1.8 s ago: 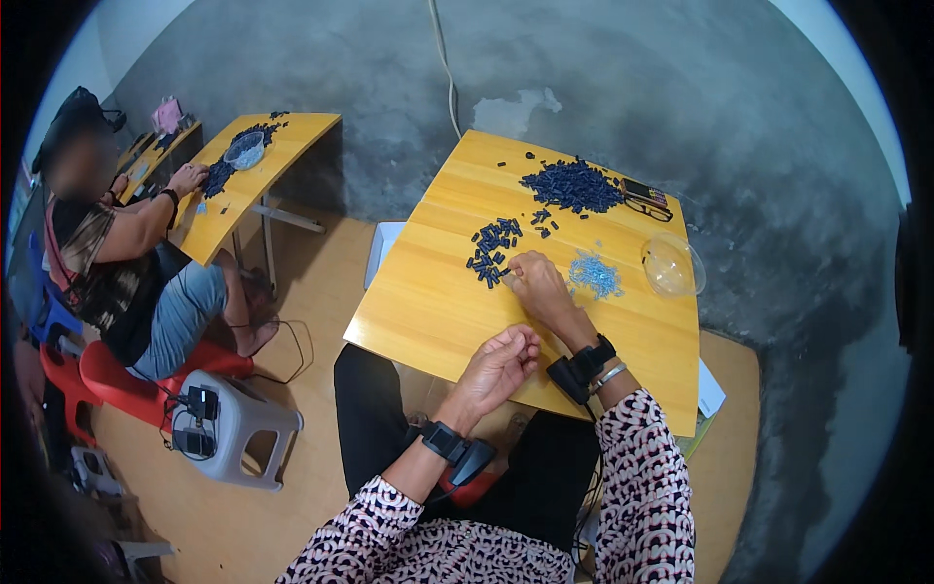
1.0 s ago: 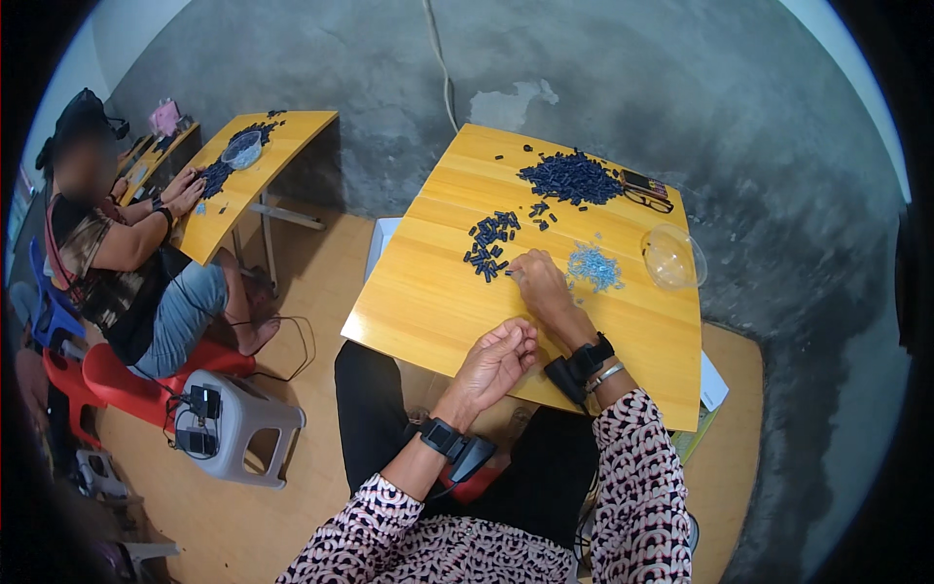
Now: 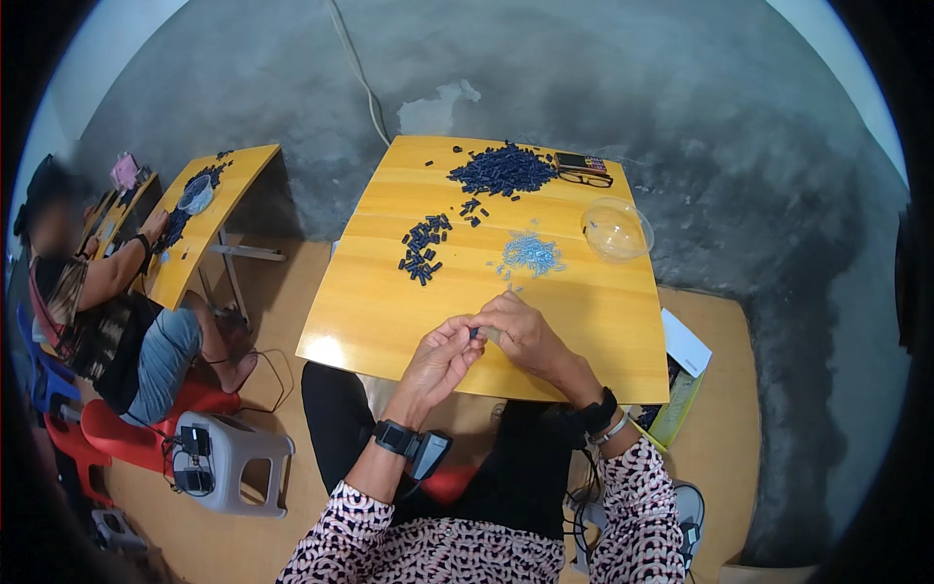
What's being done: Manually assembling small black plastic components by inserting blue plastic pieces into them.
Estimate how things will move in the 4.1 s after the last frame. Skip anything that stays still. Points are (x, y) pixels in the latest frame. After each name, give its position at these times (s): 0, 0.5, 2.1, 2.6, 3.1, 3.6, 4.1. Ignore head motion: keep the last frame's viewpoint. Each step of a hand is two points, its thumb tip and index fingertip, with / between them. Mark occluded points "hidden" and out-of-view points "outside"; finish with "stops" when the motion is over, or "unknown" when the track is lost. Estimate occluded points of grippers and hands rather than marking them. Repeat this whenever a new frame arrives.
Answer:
black plastic housing: (474, 331) (468, 331) (471, 327) (470, 328) (468, 326) (463, 323) (462, 316)
small light blue plastic piece: hidden hidden hidden hidden hidden (527, 236) (495, 303)
left hand: (465, 329)/(474, 322) (461, 328)/(469, 321) (465, 329)/(474, 312) (466, 330)/(475, 313) (462, 329)/(473, 315) (458, 324)/(468, 312) (455, 316)/(462, 305)
right hand: (488, 332)/(476, 322) (523, 316)/(519, 309) (549, 222)/(548, 224) (543, 222)/(542, 221) (544, 221)/(543, 225) (530, 240)/(527, 245) (501, 304)/(499, 305)

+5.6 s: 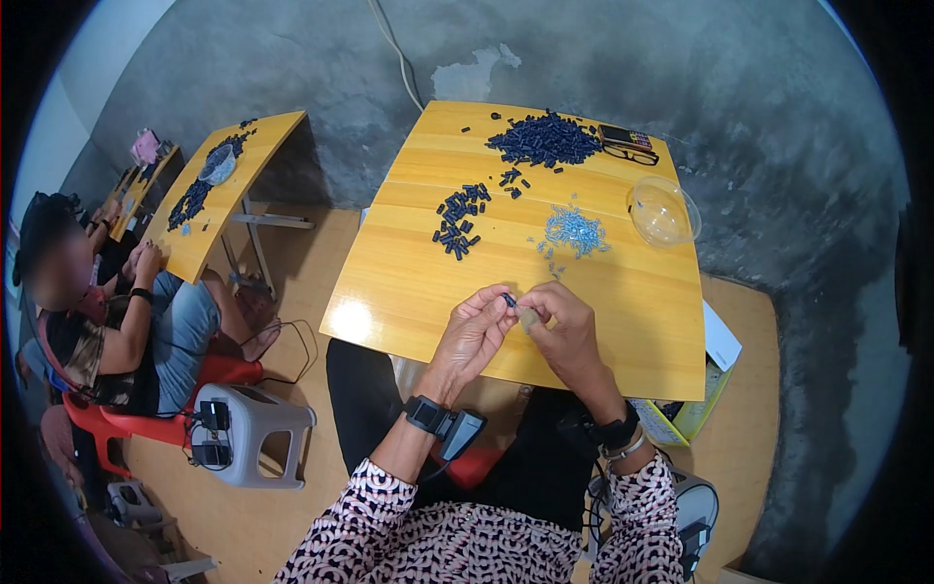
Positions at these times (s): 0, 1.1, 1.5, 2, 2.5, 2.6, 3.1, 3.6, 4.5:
right hand: (523, 312)/(526, 305) (524, 310)/(525, 303) (524, 308)/(523, 303) (527, 304)/(529, 297) (556, 214)/(552, 212) (554, 194)/(548, 192) (536, 200)/(532, 201) (534, 200)/(534, 196) (523, 309)/(521, 300)

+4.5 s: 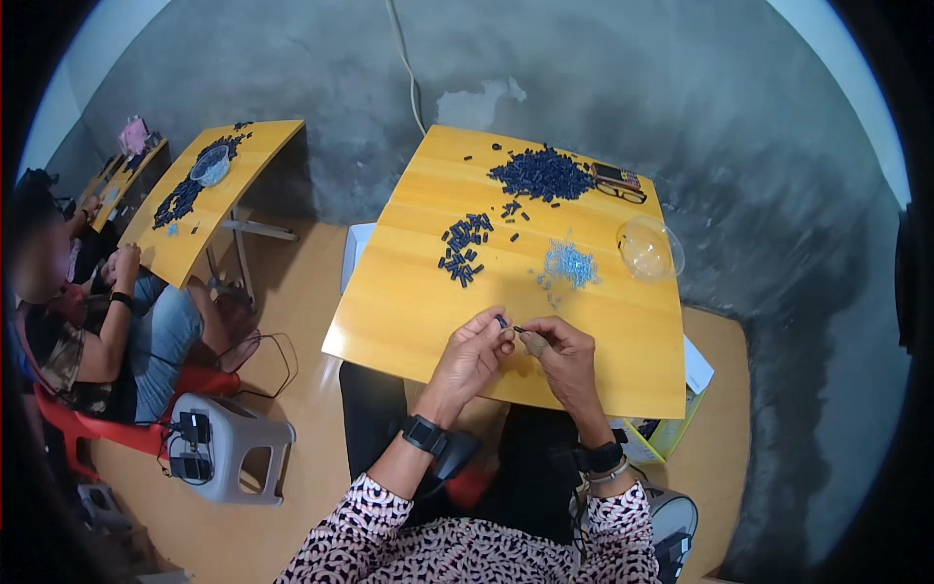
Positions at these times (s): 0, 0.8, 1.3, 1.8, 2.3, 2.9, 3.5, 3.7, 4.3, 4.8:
small black plastic insert: (518, 328) (517, 341) (519, 337) (539, 313) (539, 313) (542, 319) (545, 324) (545, 323) (524, 333) (518, 338)
right hand: (526, 336)/(525, 327) (522, 349)/(525, 339) (525, 351)/(530, 343) (554, 319)/(550, 316) (553, 320)/(555, 312) (552, 328)/(547, 322) (556, 329)/(551, 321) (553, 332)/(551, 325) (535, 341)/(535, 330) (524, 348)/(527, 336)

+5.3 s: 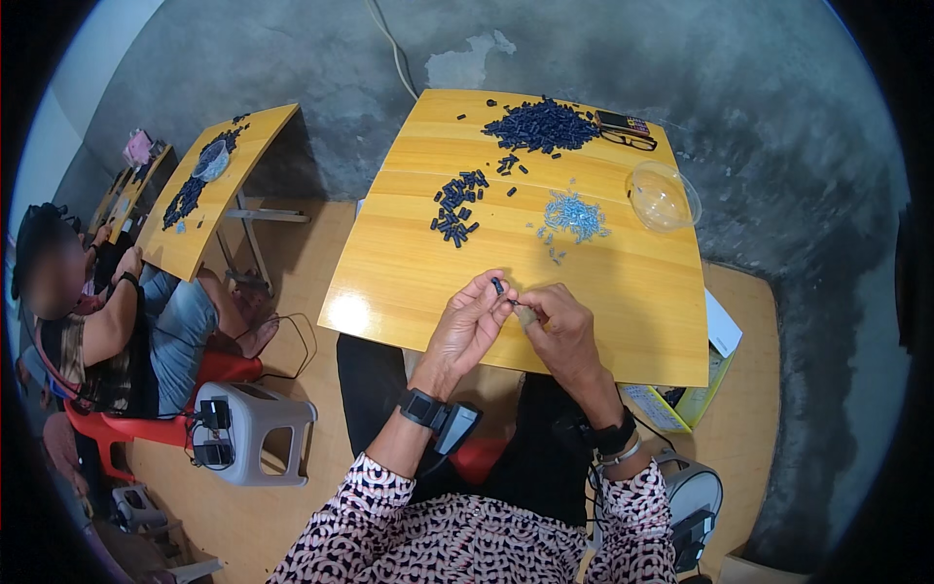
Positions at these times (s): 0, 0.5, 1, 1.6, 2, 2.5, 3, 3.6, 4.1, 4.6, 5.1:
black plastic housing: (498, 286) (497, 285) (497, 287) (498, 287) (498, 287) (496, 288) (503, 289) (504, 293) (511, 301) stops
left hand: (489, 288)/(499, 273) (488, 286)/(498, 272) (488, 288)/(497, 274) (489, 289)/(495, 275) (489, 289)/(496, 276) (488, 290)/(497, 277) (493, 289)/(503, 275) (495, 292)/(508, 280) (504, 298)/(516, 286) (508, 300)/(519, 280) (508, 302)/(520, 279)
right hand: (523, 312)/(525, 300) (517, 316)/(521, 299) (512, 309)/(517, 297) (513, 307)/(518, 295) (517, 308)/(521, 297) (532, 315)/(520, 299) (522, 308)/(519, 295) (512, 308)/(524, 299) (520, 312)/(526, 297) (523, 316)/(513, 286) (518, 324)/(515, 292)

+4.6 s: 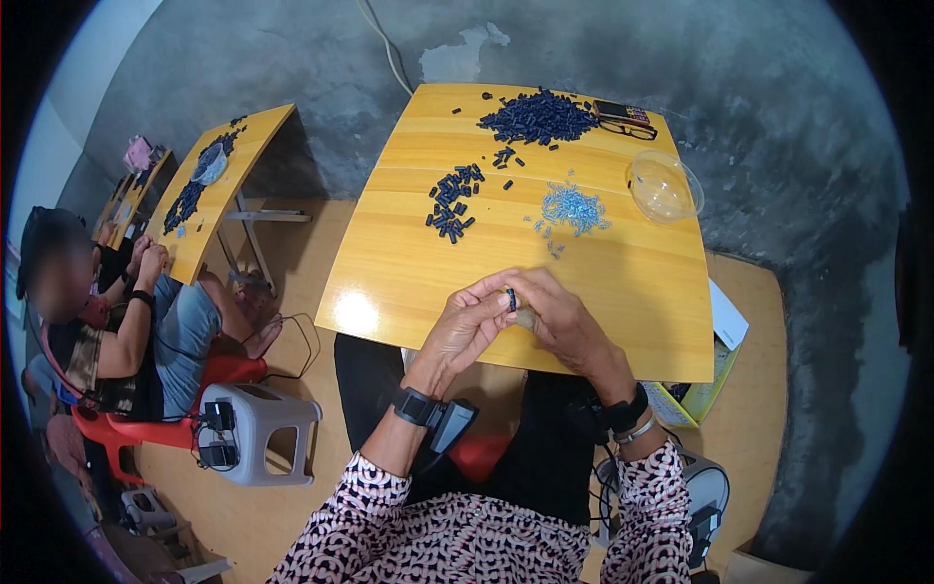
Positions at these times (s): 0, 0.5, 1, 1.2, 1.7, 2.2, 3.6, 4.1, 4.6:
black plastic housing: (511, 299) (513, 302) (521, 299) (519, 299) (521, 298) (522, 301) (521, 301) (531, 286) (734, 292)
left hand: (505, 296)/(517, 275) (505, 298)/(518, 275) (517, 323)/(525, 276) (517, 323)/(524, 277) (518, 319)/(524, 279) (520, 322)/(524, 283) (519, 318)/(523, 283) (510, 301)/(526, 273) (495, 285)/(517, 267)
right hand: (520, 312)/(509, 282) (516, 320)/(512, 288) (522, 317)/(521, 284) (520, 314)/(519, 285) (517, 312)/(520, 283) (518, 312)/(520, 285) (522, 312)/(520, 286) (539, 298)/(532, 275) (738, 304)/(740, 290)

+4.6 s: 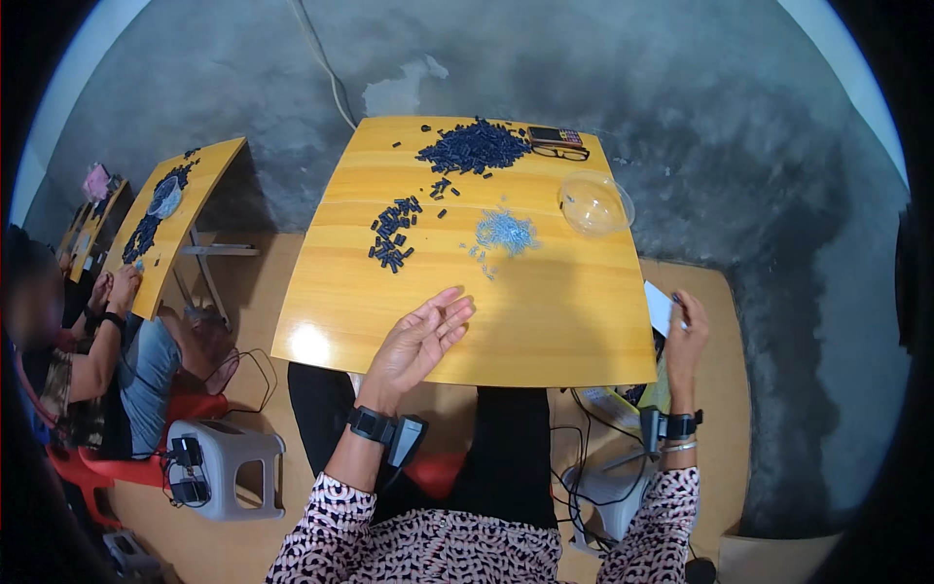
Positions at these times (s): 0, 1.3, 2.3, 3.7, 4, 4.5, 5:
black plastic housing: (442, 213) (447, 214) (440, 294) (441, 310) stops
small light blue plastic piece: hidden hidden hidden hidden (526, 257) (521, 280) (518, 282)
left hand: (439, 309)/(460, 291) (436, 309)/(457, 292) (426, 301)/(444, 294) stops
right hand: (680, 308)/(681, 295) (462, 209)/(453, 207) (460, 301)/(452, 287) (539, 258)/(538, 254) (532, 257)/(534, 255) (528, 278)/(531, 279) (535, 276)/(533, 272)

